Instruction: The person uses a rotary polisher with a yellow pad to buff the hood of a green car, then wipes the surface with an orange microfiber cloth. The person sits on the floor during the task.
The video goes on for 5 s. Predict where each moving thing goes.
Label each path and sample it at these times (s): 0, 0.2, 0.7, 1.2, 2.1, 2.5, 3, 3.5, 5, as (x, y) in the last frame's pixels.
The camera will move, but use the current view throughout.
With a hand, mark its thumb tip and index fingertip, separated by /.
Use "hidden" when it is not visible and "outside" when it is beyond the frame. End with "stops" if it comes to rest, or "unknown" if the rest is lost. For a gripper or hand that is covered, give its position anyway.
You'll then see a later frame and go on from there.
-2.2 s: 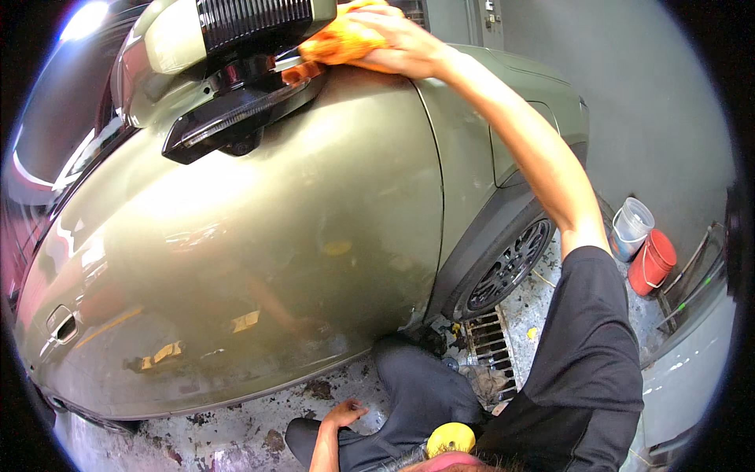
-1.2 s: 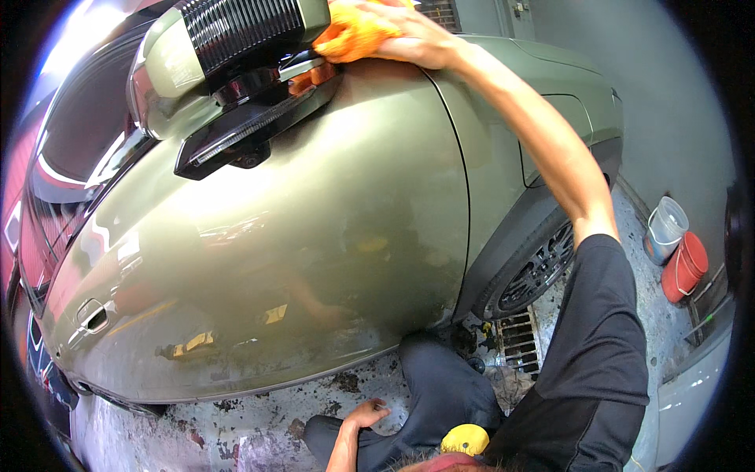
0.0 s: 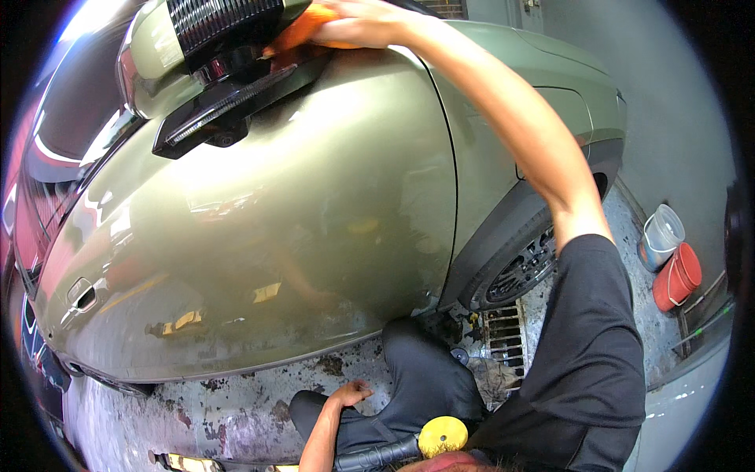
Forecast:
orange microfiber cloth: (302, 27) (368, 16) (358, 20) (361, 15) (472, 13) (385, 15) (449, 24) (336, 17) outside
right hand: (296, 41)/(274, 27) (365, 27)/(351, 7) (358, 41)/(336, 7) (352, 35)/(334, 1) (478, 14)/(467, 5) (354, 16)/outside outside (332, 28)/(320, 16) outside

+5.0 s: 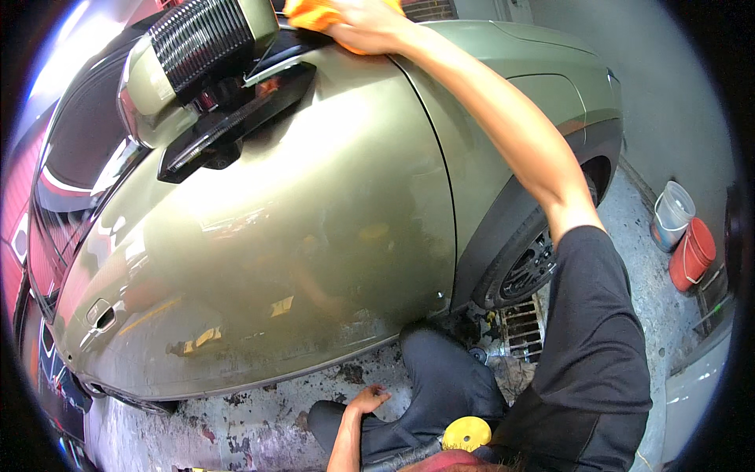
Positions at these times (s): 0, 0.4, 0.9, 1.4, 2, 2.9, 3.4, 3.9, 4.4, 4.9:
orange microfiber cloth: (319, 13) (378, 28) (352, 54) (348, 83) (356, 127) (332, 216) (335, 126) (295, 166) (244, 180) (305, 154)
left hand: (390, 395)/(382, 390) (389, 391)/(380, 386) (391, 392)/(382, 386) (394, 390)/(385, 383) (399, 386)/(391, 376) (397, 388)/(390, 378) (400, 385)/(392, 375) (395, 387)/(387, 378) (395, 387)/(389, 378) (389, 391)/(380, 382)
right hand: (314, 11)/(298, 0) (361, 7)/outside (355, 62)/(351, 37) (314, 77)/(327, 71) (290, 163)/(329, 127) (360, 225)/(302, 207) (331, 144)/(294, 111) (289, 184)/(249, 158) (230, 209)/(192, 196) (289, 165)/(262, 145)

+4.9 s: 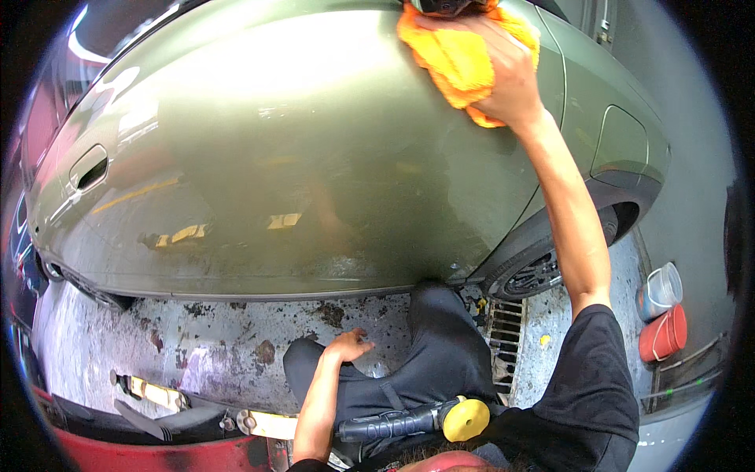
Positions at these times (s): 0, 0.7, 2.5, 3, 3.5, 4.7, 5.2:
orange microfiber cloth: (462, 59) (301, 52) (376, 98) (370, 101) (493, 111) (259, 171) (280, 88)
left hand: (373, 345)/(362, 333) (382, 347)/(372, 335) (366, 351)/(354, 342) (397, 341)/(386, 331) (391, 344)/(379, 332) stops
right hand: (433, 61)/(426, 26) (248, 86)/(238, 44) (331, 129)/(344, 71) (326, 115)/(338, 64) (463, 117)/(484, 77) (270, 188)/(242, 164) (259, 109)/(244, 83)

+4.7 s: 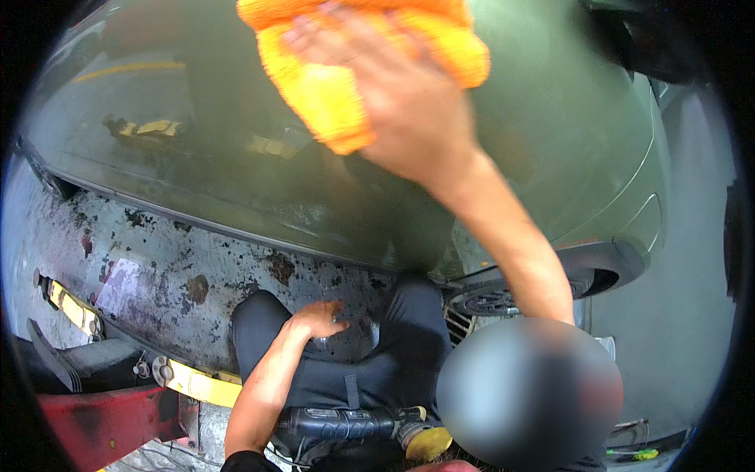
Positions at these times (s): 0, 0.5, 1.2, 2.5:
orange microfiber cloth: (348, 61) outside (609, 141) (583, 184)
left hand: (348, 326)/(339, 310) (345, 325)/(334, 306) (344, 320)/(335, 302) (335, 310)/(328, 303)
right hand: (346, 90)/(332, 39) outside (565, 115)/(624, 114) (549, 156)/(588, 151)

